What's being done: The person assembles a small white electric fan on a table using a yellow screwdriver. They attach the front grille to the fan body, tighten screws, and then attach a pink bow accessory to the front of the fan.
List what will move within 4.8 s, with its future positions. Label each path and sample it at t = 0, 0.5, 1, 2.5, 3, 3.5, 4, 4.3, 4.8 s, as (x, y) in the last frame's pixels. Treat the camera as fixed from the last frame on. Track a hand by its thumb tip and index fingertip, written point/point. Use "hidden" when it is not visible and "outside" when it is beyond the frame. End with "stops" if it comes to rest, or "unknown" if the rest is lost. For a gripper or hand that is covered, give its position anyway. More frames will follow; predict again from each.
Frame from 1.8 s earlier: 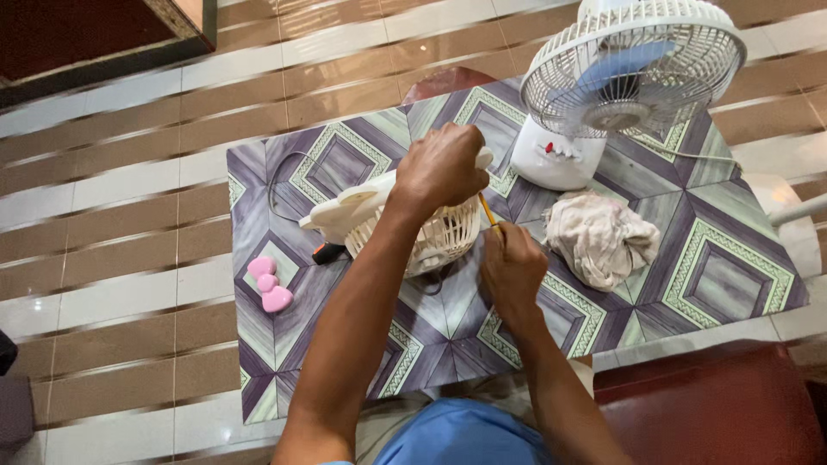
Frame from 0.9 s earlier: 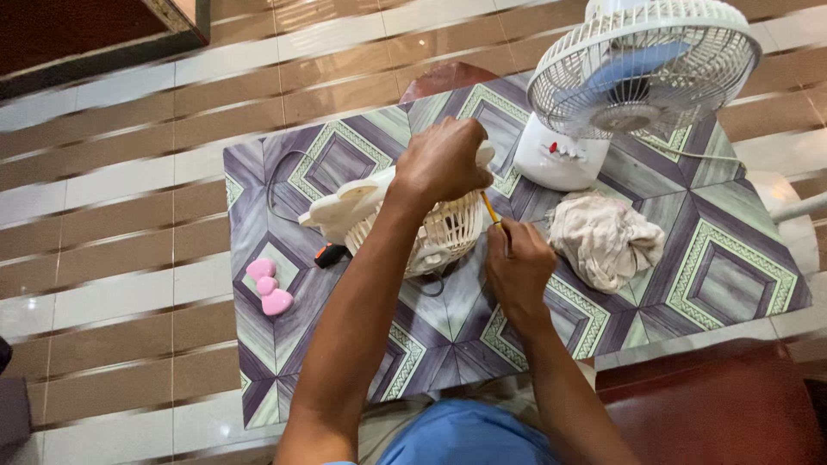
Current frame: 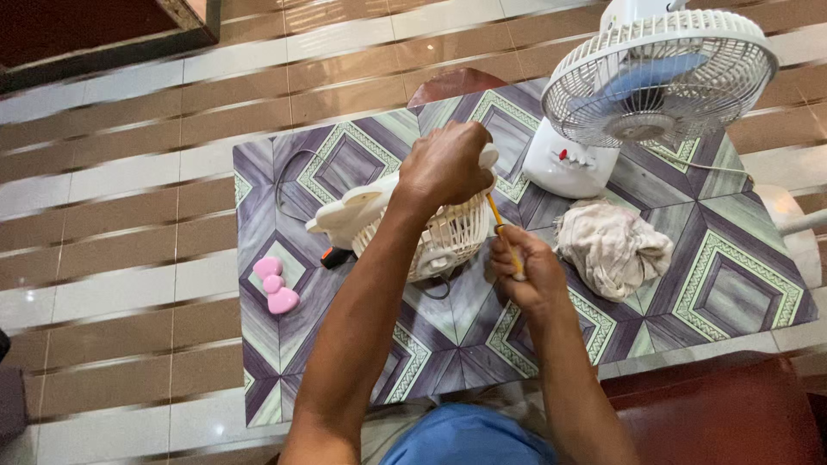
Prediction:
small cream cat-shaped fan: (419, 225) (415, 226) (416, 214) (365, 122) (312, 132) (330, 146) (401, 164) (410, 163) (419, 162)
yellow screwdriver: (503, 234) (505, 234) (502, 231) (445, 228) (500, 207) (392, 251) (409, 259) (432, 261) (409, 260)
black and orange screwdriver: (336, 257) (336, 257) (336, 257) (336, 257) (336, 257) (364, 257) (416, 247) (429, 245) (438, 258)
left hand: (484, 172)/(483, 153) (482, 172)/(482, 153) (489, 171)/(486, 149) (261, 136)/(273, 142) (207, 173)/(225, 176) (242, 168)/(254, 177) (331, 165)/(332, 168) (356, 171)/(323, 148) (303, 258)/(280, 253)
right hand: (506, 230)/(502, 227) (511, 218)/(504, 221) (502, 225)/(504, 224) (428, 242)/(448, 230) (485, 207)/(494, 223) (404, 261)/(395, 247) (411, 272)/(416, 258) (431, 273)/(439, 257) (402, 270)/(413, 264)

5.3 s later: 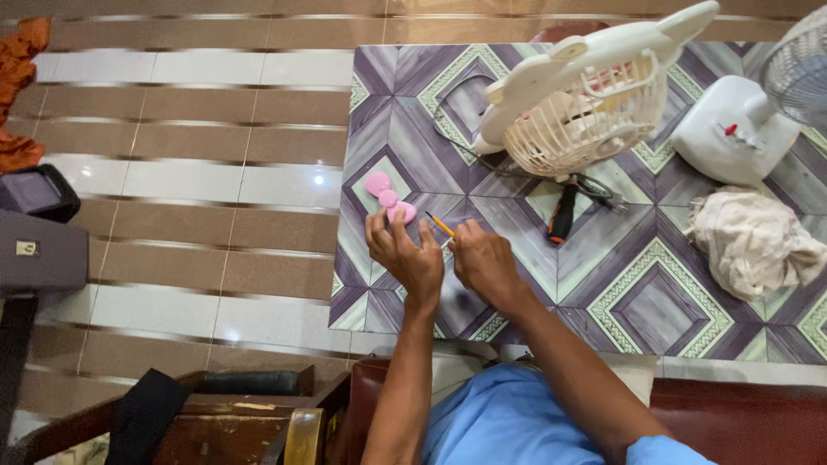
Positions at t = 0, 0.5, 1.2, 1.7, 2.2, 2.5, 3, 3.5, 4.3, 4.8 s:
small cream cat-shaped fan: (584, 103) (584, 103) (584, 103) (581, 91) (572, 97) (561, 93) (553, 97) (555, 90) stops
yellow screwdriver: (447, 231) (551, 240) (582, 247) (581, 257) (594, 246) (610, 240) (629, 224) (610, 179) (602, 175) (598, 205)
left hand: (423, 222)/(404, 212) (530, 240)/(528, 236) (479, 177)/(452, 159) (485, 109)/(484, 104) (471, 110)/(480, 112) (459, 112)/(476, 112) (456, 107)/(468, 125) (452, 104)/(469, 119) (451, 108)/(467, 115) (449, 104)/(467, 110)
right hand: (451, 246)/(461, 244) (532, 230)/(532, 240) (562, 247)/(561, 249) (560, 257)/(559, 258) (567, 249)/(566, 246) (581, 238)/(582, 235) (598, 219)/(598, 218) (584, 177)/(584, 177) (577, 170)/(579, 176) (594, 215)/(599, 194)

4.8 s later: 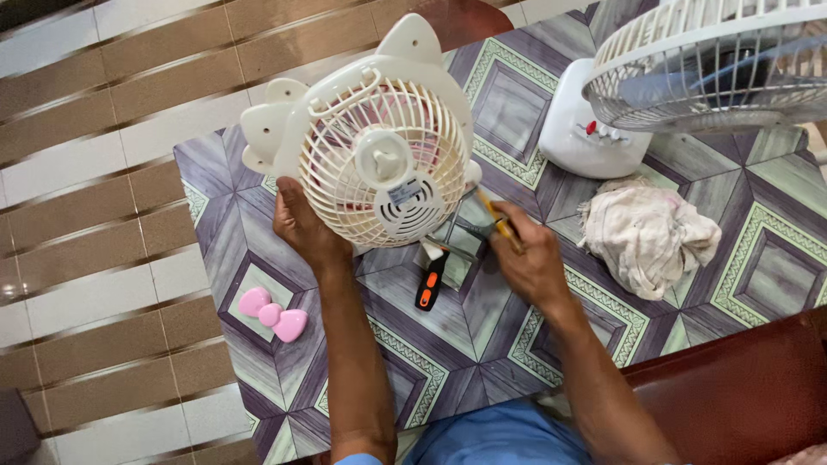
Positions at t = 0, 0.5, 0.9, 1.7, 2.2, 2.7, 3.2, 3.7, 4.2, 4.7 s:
small cream cat-shaped fan: (375, 152) (373, 155) (374, 155) (388, 158) (381, 154) (381, 159) (380, 159) (389, 164) (394, 167) (389, 160)
yellow screwdriver: (499, 221) (493, 225) (486, 212) (486, 201) (487, 203) (491, 205) (473, 199) (486, 204) (488, 204) (496, 214)
left hand: (279, 184)/(311, 172) (279, 188)/(310, 178) (280, 189)/(312, 179) (290, 191)/(316, 189) (271, 194)/(307, 180) (257, 201)/(296, 172) (257, 200)/(294, 174) (268, 201)/(312, 187) (271, 202)/(315, 197) (272, 198)/(313, 184)
right hand: (496, 235)/(497, 206) (490, 239)/(488, 209) (490, 228)/(485, 203) (498, 210)/(508, 210) (486, 205)/(485, 217) (496, 206)/(503, 205) (482, 207)/(483, 221) (486, 214)/(501, 211) (490, 205)/(506, 210) (482, 213)/(493, 214)

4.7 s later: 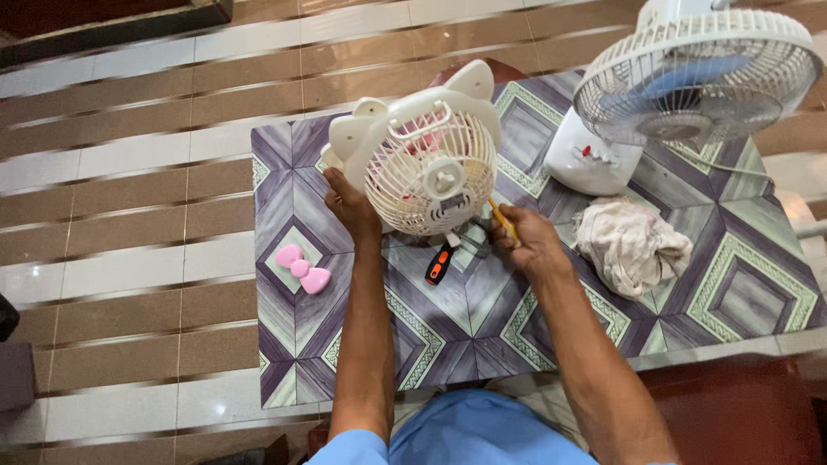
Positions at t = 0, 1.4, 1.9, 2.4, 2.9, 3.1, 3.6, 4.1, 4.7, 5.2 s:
yellow screwdriver: (503, 220) (500, 214) (501, 212) (503, 212) (500, 204) (507, 210) (506, 215) (497, 205) (498, 202) (508, 204)
right hand: (491, 217)/(500, 220) (498, 213)/(500, 220) (497, 201)/(490, 206) (497, 215)/(511, 209) (500, 216)/(509, 218) (497, 208)/(506, 210) (498, 203)/(494, 208) (495, 204)/(498, 215) (496, 204)/(499, 211) (503, 212)/(510, 213)

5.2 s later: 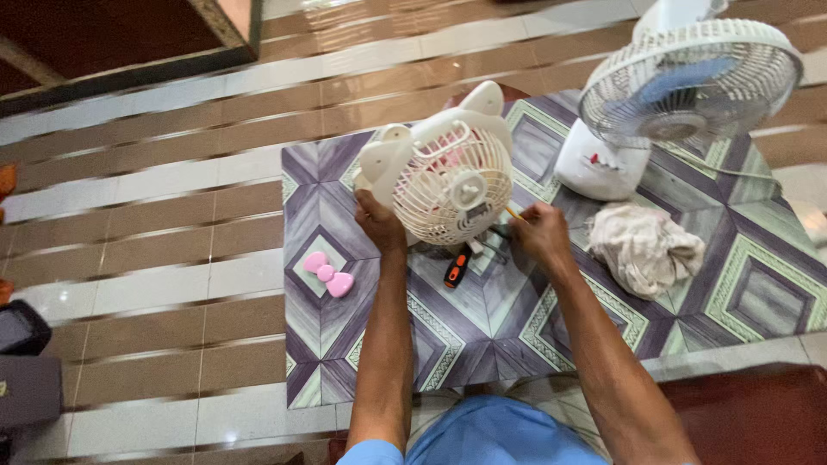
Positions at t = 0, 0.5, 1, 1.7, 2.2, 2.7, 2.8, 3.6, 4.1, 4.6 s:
small cream cat-shaped fan: (445, 176) (453, 177) (452, 177) (466, 177) (466, 177) (466, 177) (466, 177) (414, 185) (444, 214) (432, 208)
yellow screwdriver: (516, 214) (518, 245) (508, 251) (449, 292) (445, 282) (536, 265) (561, 253) (486, 214) (526, 228) (472, 253)
pink plastic bow: (327, 273) (327, 273) (327, 273) (329, 265) (391, 268) (348, 204) (355, 178) (339, 178) (368, 217) (371, 217)
left hand: (356, 190)/(380, 201) (366, 193)/(391, 200) (366, 217)/(393, 223) (358, 267)/(333, 253) (374, 283)/(380, 267) (330, 230)/(338, 215) (337, 205)/(344, 189) (304, 198)/(329, 189) (334, 242)/(358, 226) (347, 252)/(360, 229)
right hand: (511, 222)/(519, 223) (509, 252)/(522, 243) (499, 259)/(512, 250) (445, 301)/(451, 286) (442, 293)/(446, 279) (510, 258)/(509, 264) (543, 245)/(540, 243) (477, 204)/(465, 210) (510, 227)/(504, 232) (450, 244)/(462, 242)

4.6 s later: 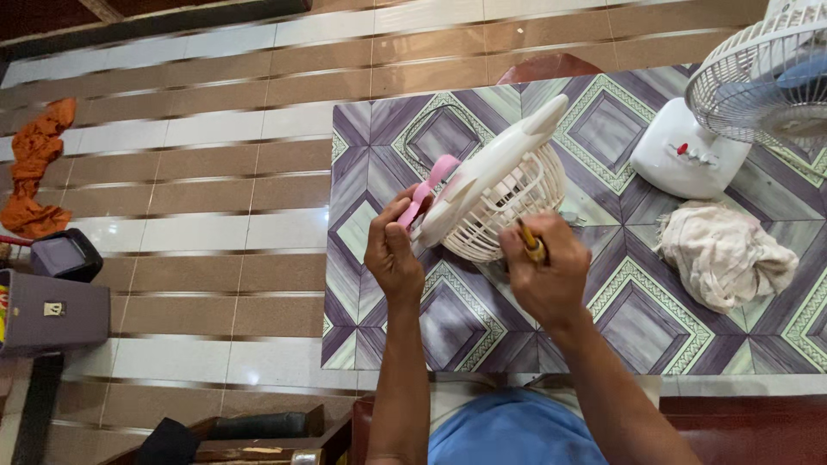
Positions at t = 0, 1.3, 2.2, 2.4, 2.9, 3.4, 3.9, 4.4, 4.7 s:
small cream cat-shaped fan: (498, 189) (480, 194) (480, 196) (482, 196) (503, 189) (529, 191) (538, 193) (526, 196) (524, 193)
yellow screwdriver: (531, 243) (493, 181) (500, 189) (501, 190) (488, 200) (481, 215) (490, 204) stops
pink plastic bow: (425, 191) (438, 213) (440, 220) (443, 217) (440, 224) (453, 212) (449, 213) stops
left hand: (394, 227)/(408, 204) (459, 245)/(431, 207) (467, 247)/(437, 213) (465, 244)/(437, 204) (463, 242)/(437, 208) (469, 239)/(442, 207) (426, 228)/(435, 206) (424, 223)/(432, 194) (425, 218)/(433, 192)
right hand: (507, 230)/(521, 229) (468, 207)/(457, 170) (474, 212)/(463, 178) (472, 211)/(465, 180) (469, 214)/(465, 190) (478, 222)/(467, 197) (477, 214)/(469, 194) (471, 215)/(466, 189) (471, 212)/(468, 187)

